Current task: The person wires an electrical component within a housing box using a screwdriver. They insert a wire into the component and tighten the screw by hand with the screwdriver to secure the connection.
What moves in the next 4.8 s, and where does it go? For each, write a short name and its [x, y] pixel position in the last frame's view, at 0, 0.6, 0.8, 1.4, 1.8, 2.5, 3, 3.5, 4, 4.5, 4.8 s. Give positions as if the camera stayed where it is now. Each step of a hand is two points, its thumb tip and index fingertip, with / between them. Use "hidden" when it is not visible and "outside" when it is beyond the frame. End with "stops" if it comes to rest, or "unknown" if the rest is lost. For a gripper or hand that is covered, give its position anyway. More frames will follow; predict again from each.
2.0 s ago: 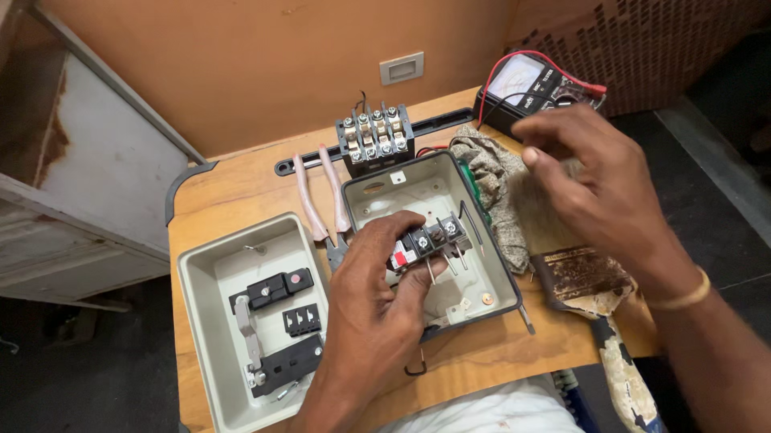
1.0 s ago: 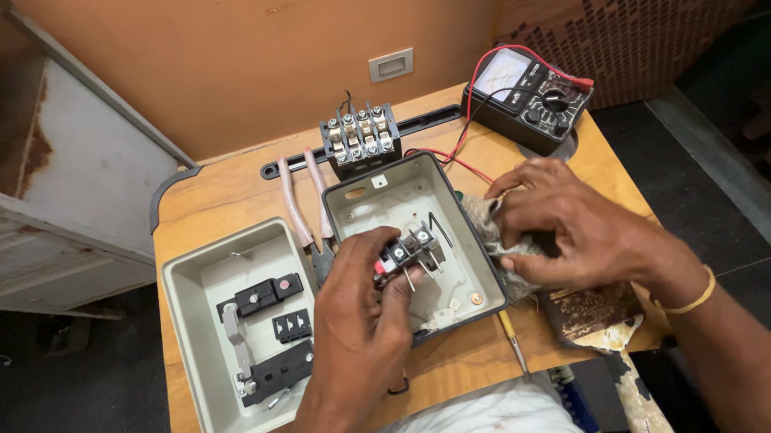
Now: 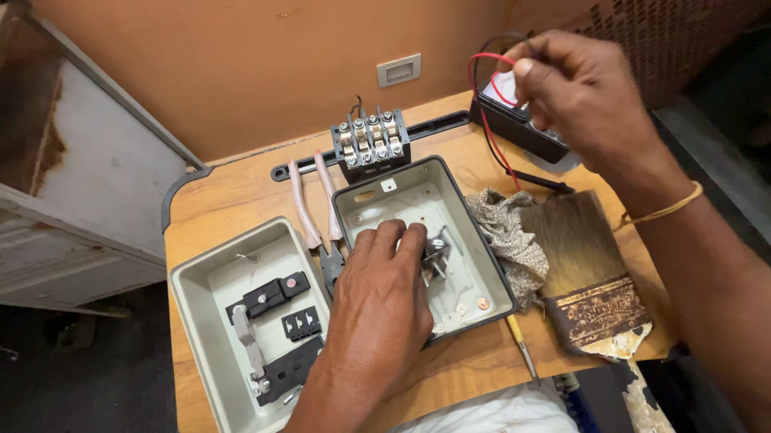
black analog multimeter: [516, 114] [516, 114] [516, 114] [516, 114] [516, 114] [516, 114] [516, 114] [516, 114] [540, 103] [533, 119] [534, 145]
red test probe with lead: [512, 178] [501, 186] [511, 184] [496, 90] [526, 90] [491, 155] [480, 131] [448, 232] [383, 253] [328, 301] [357, 313]
black test probe with lead: [542, 182] [518, 194] [500, 187] [497, 112] [497, 65] [484, 69] [492, 202] [513, 304] [347, 271] [267, 288] [289, 299]
left hand: [406, 282]/[417, 230] [483, 155]/[450, 92] [479, 91]/[488, 129] [385, 78]/[434, 93] [517, 171]/[476, 86] [364, 76]/[395, 80] [412, 198]/[379, 141] [440, 278]/[475, 203] [403, 249]/[418, 240] [360, 300]/[362, 296] [381, 317]/[395, 316]
right hand: [518, 65]/[507, 72] [499, 120]/[496, 118] [520, 91]/[519, 51] [485, 129]/[482, 148] outside/[500, 51] [448, 128]/[440, 91] [460, 144]/[450, 179] [457, 272]/[459, 288] [555, 123]/[567, 92] [545, 166]/[563, 70] [567, 185]/[533, 95]

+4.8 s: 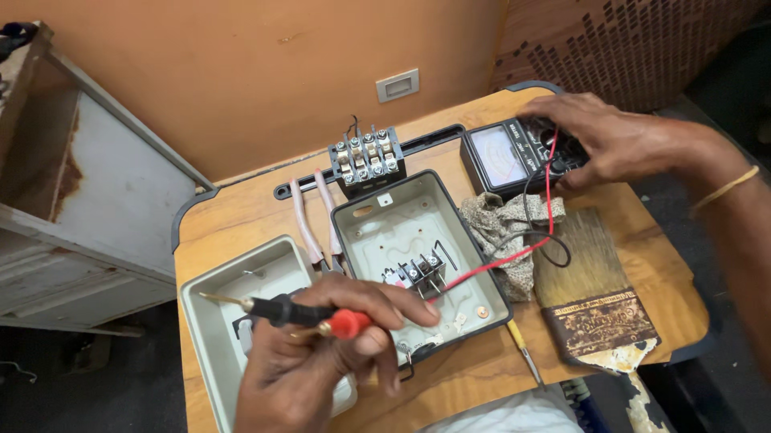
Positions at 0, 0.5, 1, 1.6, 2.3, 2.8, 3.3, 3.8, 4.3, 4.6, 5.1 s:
black analog multimeter: [524, 154] [515, 137] [489, 130] [494, 134] stops
red test probe with lead: [347, 324] [418, 373] [453, 388] [452, 405] [502, 348] [681, 257] [738, 351] [496, 318] [486, 315] [530, 271] [436, 257]
black test probe with lead: [287, 312] [369, 356] [410, 367] [409, 384] [469, 327] [343, 371] [368, 357] [473, 340] [466, 340] [418, 343] [348, 337]
left hand: [373, 326]/[387, 325] [440, 377]/[455, 376] [470, 397]/[490, 398] [461, 406]/[497, 416] [511, 366]/[524, 349] [398, 383]/[422, 368] [384, 380]/[412, 368] [472, 365]/[461, 326] [465, 360]/[451, 325] [430, 355]/[407, 322] [364, 351]/[349, 331]
right hand: [560, 190]/[522, 105] [529, 188]/[527, 94] [477, 170]/[519, 92] [508, 171]/[505, 156] [502, 331]/[478, 319] [748, 196]/[733, 199] [750, 188]/[697, 180] [495, 313]/[493, 336] [487, 309]/[490, 343] [533, 275]/[515, 289] [430, 305]/[426, 246]

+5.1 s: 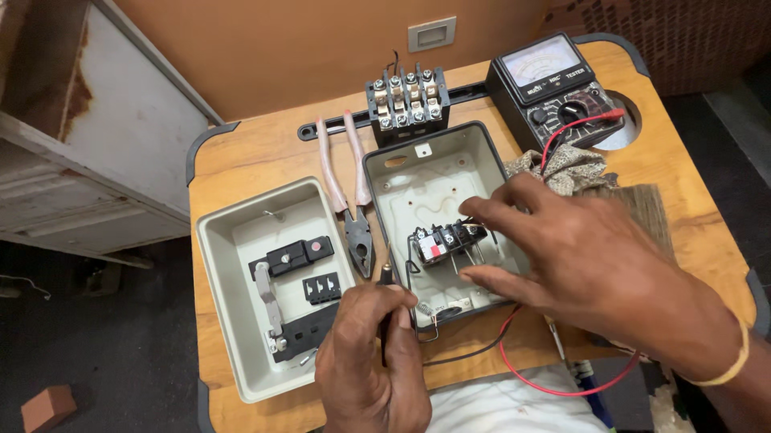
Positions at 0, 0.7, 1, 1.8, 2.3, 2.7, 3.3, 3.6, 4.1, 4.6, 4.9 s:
black overload relay with red button: [448, 241] [451, 221] [456, 229] [436, 246] [445, 237] [451, 253] [435, 225] stops
red test probe with lead: [482, 221] [497, 200] [487, 213] [479, 199] [475, 192] [457, 227] [450, 195] [473, 170] [487, 330] [532, 347] [594, 245]
black test probe with lead: [385, 295] [398, 244] [399, 244] [388, 274] [388, 273] [379, 280] [381, 271] [381, 277] [415, 287] [449, 281] [448, 314]
left hand: [399, 310]/[390, 288] [420, 282]/[422, 233] [416, 283]/[422, 233] [400, 283]/[360, 205] [400, 283]/[384, 228] [396, 285]/[382, 239] [394, 281]/[380, 238] [398, 281]/[366, 254] [435, 300]/[403, 287] [469, 325]/[466, 277] [463, 302]/[452, 268]
right hand: [471, 271]/[471, 209] [483, 226]/[476, 186] [456, 272]/[473, 194] [455, 273]/[424, 217] [482, 248]/[450, 188] [466, 271]/[451, 213] [446, 242]/[431, 188] [453, 218]/[446, 171] [461, 357]/[459, 299] [510, 367]/[503, 344] [605, 254]/[552, 235]

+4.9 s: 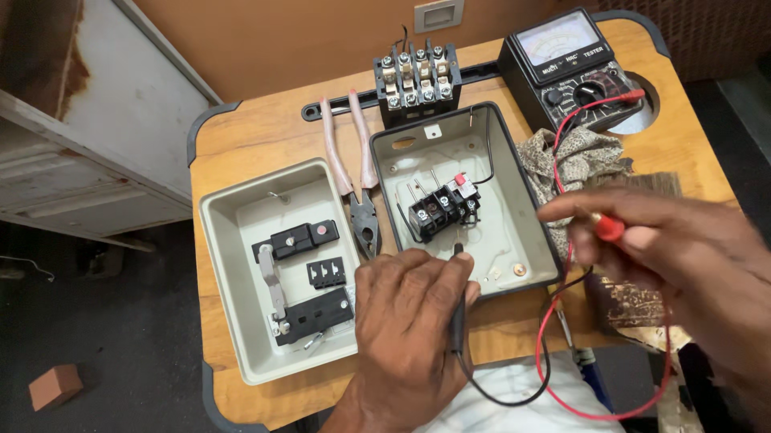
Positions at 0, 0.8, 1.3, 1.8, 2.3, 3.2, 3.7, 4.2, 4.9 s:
red test probe with lead: [611, 230] [612, 221] [629, 206] [572, 215] [549, 209] [523, 211] [521, 221] [515, 229] [517, 230]
black test probe with lead: [458, 301] [475, 283] [474, 282] [475, 283] [474, 284] [463, 275] stops
left hand: [473, 288]/[463, 253] [479, 281]/[473, 235] [478, 277]/[473, 232] [474, 279]/[473, 232] [478, 275]/[471, 230] [465, 272]/[462, 233] stops
right hand: [623, 238]/[565, 219] [593, 220]/[576, 165] [585, 215]/[576, 197] [533, 222]/[536, 205] [516, 218]/[517, 196] [490, 216]/[508, 204] [491, 219]/[503, 215] [475, 226]/[499, 224] [477, 228]/[500, 222]

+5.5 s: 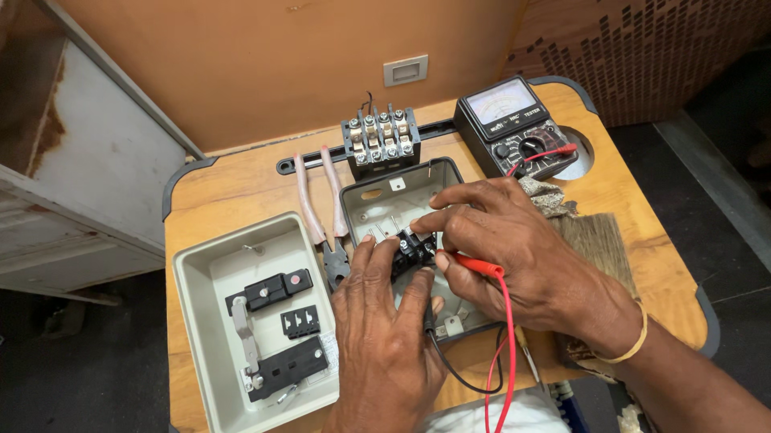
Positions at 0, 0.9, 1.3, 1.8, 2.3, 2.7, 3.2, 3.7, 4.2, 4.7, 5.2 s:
red test probe with lead: [472, 265] [476, 260] [476, 264] [474, 264] [473, 266] [473, 265] [473, 264] [473, 268] [508, 271] [452, 277] [452, 277]
black test probe with lead: [429, 313] [427, 311] [428, 310] [428, 311] [429, 312] [430, 313] [430, 313] [431, 315] [490, 349] [503, 335] [503, 335]
left hand: [428, 307]/[424, 268] [434, 304]/[424, 270] [431, 305]/[425, 269] [428, 307]/[424, 269] [425, 310]/[423, 268] [428, 307]/[423, 269] [424, 311]/[423, 269] [428, 307]/[424, 270] [472, 331]/[468, 293] [409, 288]/[387, 244] [404, 274]/[395, 233]
right hand: [437, 266]/[457, 262] [443, 258]/[467, 255] [443, 262]/[465, 262] [442, 264]/[464, 265] [440, 261]/[463, 260] [441, 264]/[461, 266] [444, 263]/[463, 266] [440, 263]/[462, 263] [475, 277]/[489, 261] [512, 289]/[473, 225] [441, 265]/[436, 222]

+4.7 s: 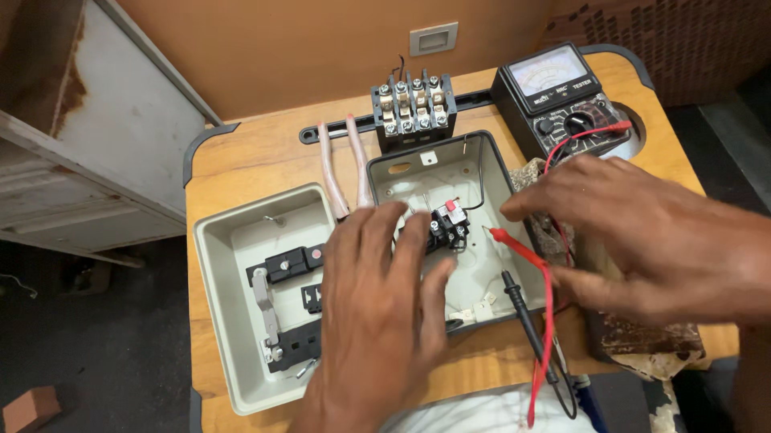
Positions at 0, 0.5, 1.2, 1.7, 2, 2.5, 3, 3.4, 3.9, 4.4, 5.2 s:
black overload relay with red button: [445, 227] [448, 227] [447, 243] [449, 244] [450, 244] [451, 245] [450, 246] [450, 246] [466, 245] [484, 185] [417, 202]
left hand: [444, 268]/[423, 218] [436, 252]/[429, 208] [440, 267]/[435, 228] [442, 268]/[436, 230] [438, 271]/[436, 231] [438, 272]/[435, 232] [438, 273]/[435, 234] [439, 271]/[436, 233] [444, 272]/[447, 229] [494, 228]/[454, 158] [424, 231]/[420, 185]
right hand: [553, 274]/[514, 204] [477, 245]/[474, 198] [489, 275]/[484, 231] [489, 276]/[483, 233] [488, 275]/[482, 233] [490, 276]/[484, 234] [490, 275]/[484, 234] [490, 274]/[484, 235] [483, 282]/[482, 210] [512, 218]/[504, 152] [551, 322]/[575, 302]

